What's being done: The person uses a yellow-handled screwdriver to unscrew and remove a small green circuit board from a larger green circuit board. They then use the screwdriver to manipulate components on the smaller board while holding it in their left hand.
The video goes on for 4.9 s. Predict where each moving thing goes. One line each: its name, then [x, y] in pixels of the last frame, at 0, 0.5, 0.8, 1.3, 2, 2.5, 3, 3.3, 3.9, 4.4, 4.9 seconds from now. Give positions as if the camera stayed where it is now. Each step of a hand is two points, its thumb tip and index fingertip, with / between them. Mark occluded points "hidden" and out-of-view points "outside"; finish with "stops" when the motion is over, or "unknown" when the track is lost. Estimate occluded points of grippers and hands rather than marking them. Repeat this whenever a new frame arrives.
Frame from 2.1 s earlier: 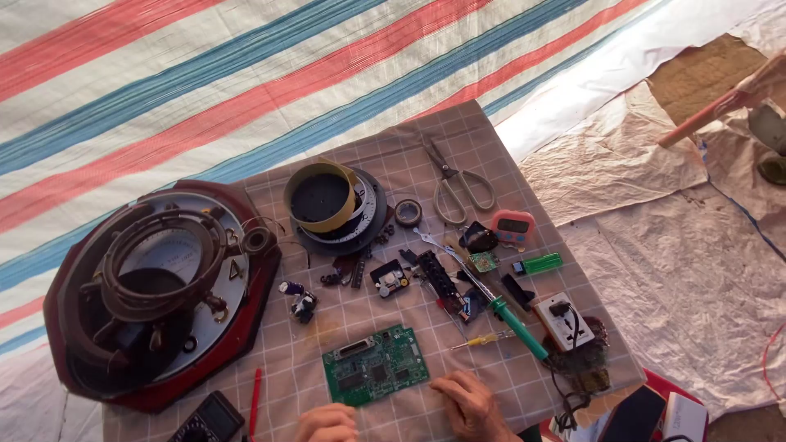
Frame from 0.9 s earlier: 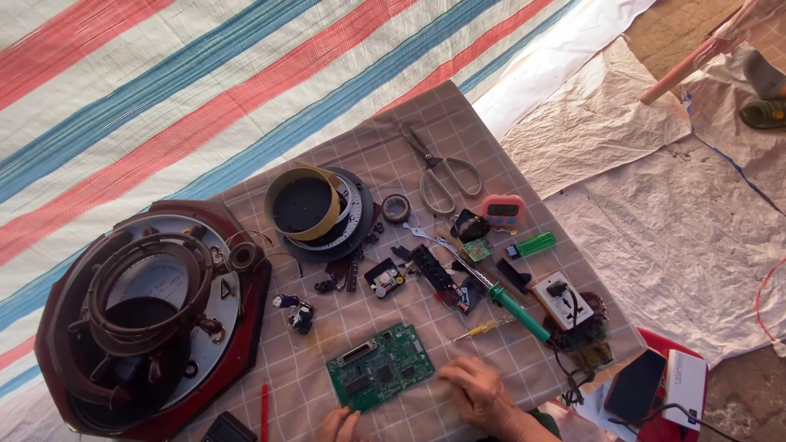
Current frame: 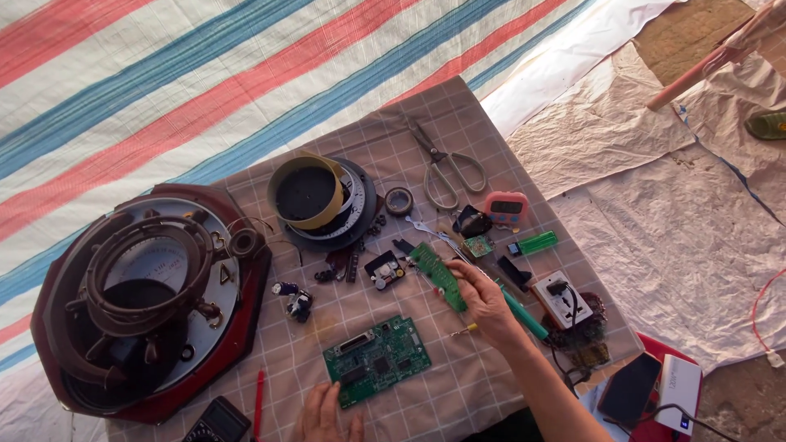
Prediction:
small narrow green circuit board: [440, 276] [420, 379] [396, 389] [395, 409] [394, 403] [418, 390] [418, 400] [411, 397] [400, 385] [398, 394] [401, 414]
yellow-handled screwdriver: [470, 328] [470, 328] [470, 328] [467, 342] [437, 393] [494, 364] [476, 381] [473, 378] [463, 386] [461, 401] [460, 414]
left hand: [359, 414]/[334, 383] [400, 378]/[395, 340] [369, 384]/[374, 355] [371, 383]/[391, 365] [371, 377]/[396, 362] [396, 367]/[414, 348] [405, 384]/[424, 358] [406, 385]/[416, 355] [415, 396]/[410, 367] [412, 408]/[409, 374] [399, 406]/[412, 374]
right hand: [458, 281]/[446, 265] [442, 370]/[418, 366] [482, 354]/[463, 332] [468, 341]/[468, 338] [459, 389]/[435, 391] [540, 383]/[524, 375] [510, 395]/[504, 393] [497, 390]/[488, 379] [474, 396]/[465, 374] [468, 405]/[463, 426] [465, 420]/[455, 436]

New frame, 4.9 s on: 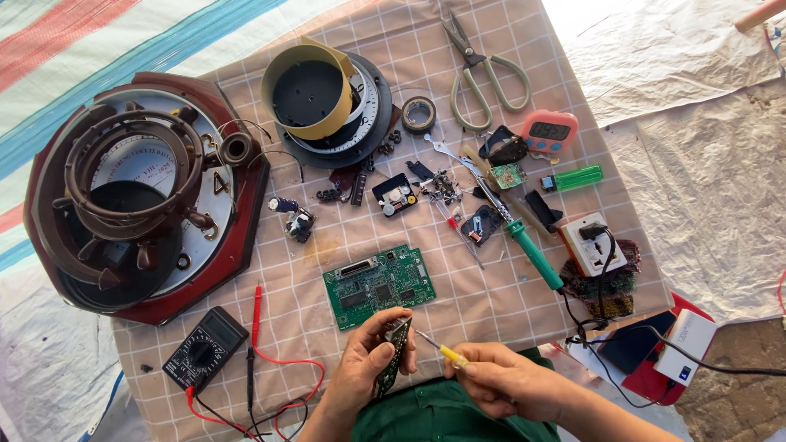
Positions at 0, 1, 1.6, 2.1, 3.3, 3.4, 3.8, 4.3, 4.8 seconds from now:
small narrow green circuit board: [393, 355] [391, 345] [389, 339] [384, 344] [383, 335] [385, 334] [380, 348] [380, 349] [396, 324]
yellow-handled screwdriver: [457, 359] [448, 358] [451, 341] [443, 347] [436, 336] [439, 343] [429, 326] [452, 306] [422, 306]
left hand: [391, 347]/[409, 314] [406, 358]/[413, 321] [400, 349]/[404, 316] [401, 359]/[404, 322] [397, 341]/[398, 307] [399, 345]/[400, 310] [399, 333]/[399, 310] [380, 332]/[391, 301] [410, 339]/[405, 301]
right hand: [461, 366]/[449, 378] [453, 366]/[435, 368] [460, 350]/[442, 316] [453, 353]/[431, 353] [445, 344]/[434, 341] [441, 351]/[435, 361] [454, 336]/[430, 315] [455, 322]/[448, 313] [411, 317]/[413, 323]

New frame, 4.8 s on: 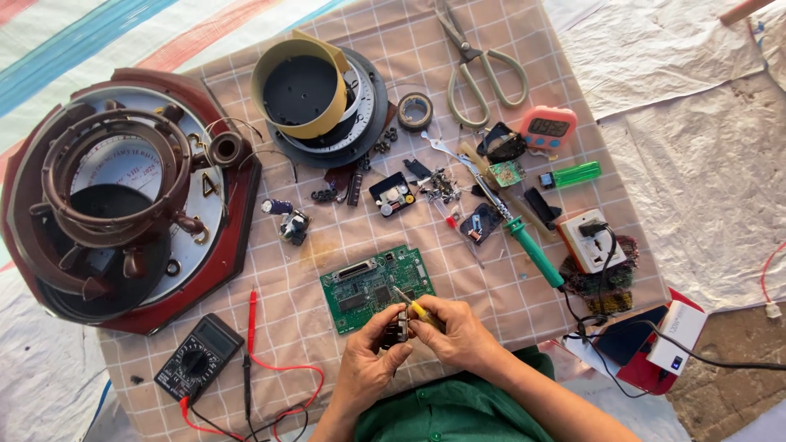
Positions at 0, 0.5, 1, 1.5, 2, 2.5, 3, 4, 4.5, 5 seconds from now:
small narrow green circuit board: [395, 331] [405, 363] [393, 345] [392, 351] [392, 352] [390, 348] [395, 348] [394, 329] [390, 349] [396, 350]
yellow-handled screwdriver: [421, 312] [415, 323] [443, 348] [442, 348] [442, 349] [441, 353] [444, 355] [430, 338] [446, 351] [444, 357]
left hand: [411, 347]/[404, 307] [398, 343]/[408, 309] [383, 336]/[396, 299] [383, 339]/[401, 310] [380, 330]/[406, 309] [377, 317]/[402, 328] [390, 335]/[407, 309] [400, 328]/[404, 308] [374, 330]/[402, 316] [385, 335]/[408, 319]
right hand: [410, 323]/[413, 330] [416, 316]/[415, 313] [450, 356]/[438, 346] [451, 352]/[435, 358] [451, 353]/[435, 358] [450, 356]/[434, 360] [452, 353]/[434, 364] [460, 353]/[433, 330] [446, 346]/[446, 373] [449, 365]/[442, 371]

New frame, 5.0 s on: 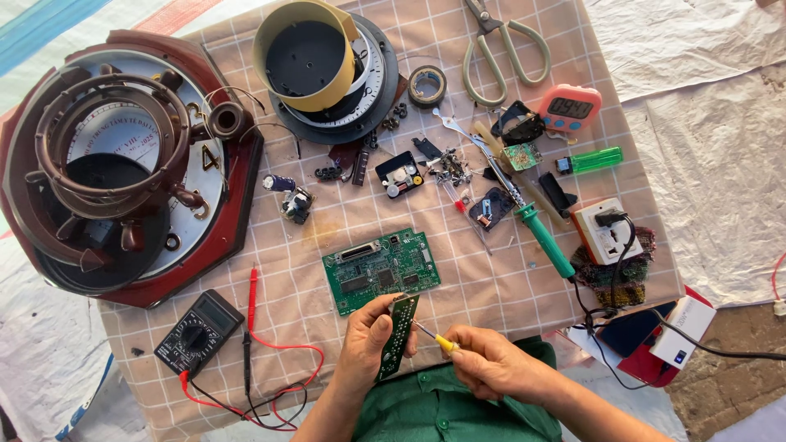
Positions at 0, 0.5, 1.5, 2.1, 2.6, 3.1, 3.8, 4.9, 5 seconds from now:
small narrow green circuit board: [398, 336] [399, 336] [397, 319] [402, 325] [389, 315] [397, 305] [392, 303] [384, 306] [383, 307]
yellow-handled screwdriver: [447, 345] [449, 346] [442, 332] [448, 348] [446, 336] [439, 320] [442, 311] [433, 337] [433, 338]
left hand: [387, 320]/[411, 305] [388, 325]/[409, 301] [411, 330]/[411, 302] [413, 345]/[412, 310] [403, 323]/[408, 296] [407, 305]/[413, 297] [404, 306]/[402, 283] [368, 292]/[387, 265] [370, 295]/[385, 266]
right hand: [452, 353]/[443, 358] [452, 355]/[446, 360] [449, 340]/[449, 333] [450, 354]/[444, 372] [456, 348]/[432, 348] [460, 331]/[448, 317] [449, 316]/[449, 305] [458, 349]/[445, 347] [459, 350]/[446, 348]

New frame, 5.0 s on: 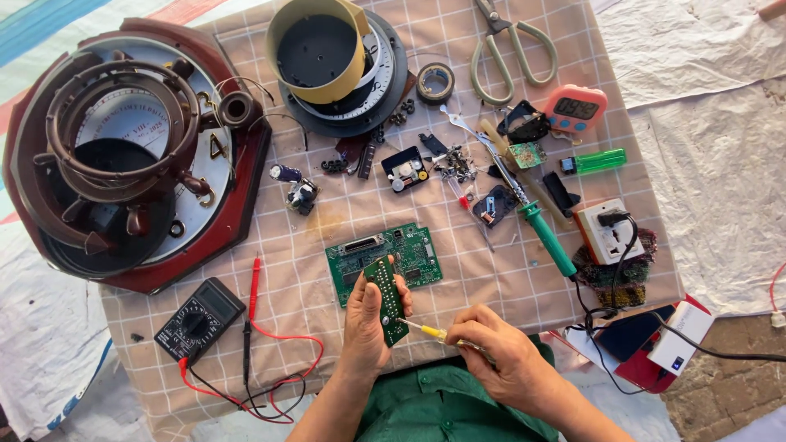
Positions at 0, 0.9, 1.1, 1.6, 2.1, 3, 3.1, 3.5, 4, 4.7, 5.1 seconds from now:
small narrow green circuit board: [387, 301] [396, 300] [404, 305] [395, 298] [394, 303] [400, 305] [400, 305] [399, 305] [401, 305] [412, 311] [390, 294]
yellow-handled screwdriver: [436, 333] [446, 335] [445, 347] [427, 334] [437, 343] [440, 339] [440, 340] [441, 343] [441, 342] [440, 348] [442, 336]
left hand: [374, 288]/[389, 261] [395, 306]/[404, 269] [412, 333]/[419, 284] [394, 294]/[400, 266] [390, 299]/[400, 258] [392, 296]/[409, 262] [394, 299]/[408, 262] [394, 300]/[407, 261] [398, 301]/[408, 261] [422, 336]/[429, 282] [390, 287]/[404, 284]
right hand: [462, 345]/[449, 343] [472, 342]/[452, 322] [454, 346]/[446, 366] [462, 344]/[435, 325] [444, 357]/[448, 359] [450, 346]/[443, 352] [450, 347]/[444, 351] [449, 349]/[446, 358] [451, 348]/[444, 353] [456, 357]/[424, 338] [450, 351]/[429, 313]

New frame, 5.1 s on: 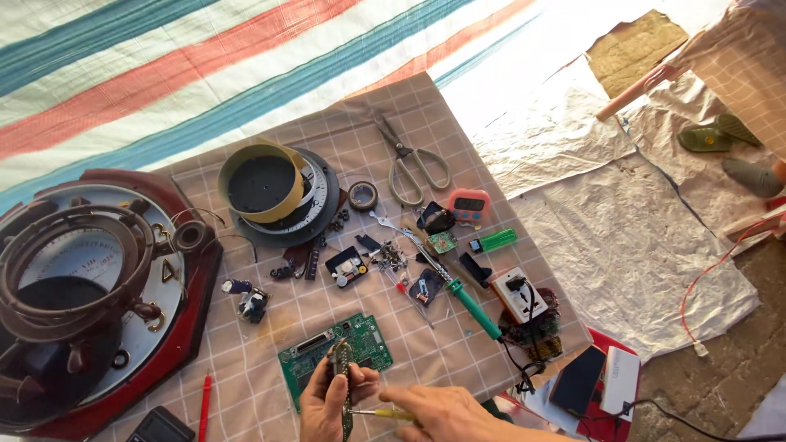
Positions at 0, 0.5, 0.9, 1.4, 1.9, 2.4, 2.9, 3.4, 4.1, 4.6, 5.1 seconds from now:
small narrow green circuit board: [343, 383] [346, 378] [341, 384] [328, 383] [293, 422] [295, 435] [296, 437] [295, 441] [318, 422] [334, 348] [344, 347]
yellow-handled screwdriver: [393, 414] [387, 415] [390, 417] [394, 387] [400, 357] [401, 355] [403, 354] [403, 356] [413, 357] [385, 311] [387, 311]
left hand: [342, 375]/[356, 371] [353, 386]/[350, 352] [343, 387]/[349, 350] [312, 367]/[336, 363] [289, 406]/[299, 376] [289, 429]/[300, 384] [291, 429]/[301, 387] [291, 431]/[299, 391] [322, 406]/[326, 404] [339, 346]/[331, 306] [348, 348]/[343, 309]
right hand: [402, 426]/[379, 394] [402, 419]/[399, 415] [404, 422]/[405, 430] [409, 399]/[397, 381] [412, 371]/[404, 350] [413, 369]/[404, 349] [414, 370]/[405, 347] [413, 371]/[404, 348] [428, 372]/[414, 375] [388, 315]/[373, 311] [389, 313]/[385, 307]

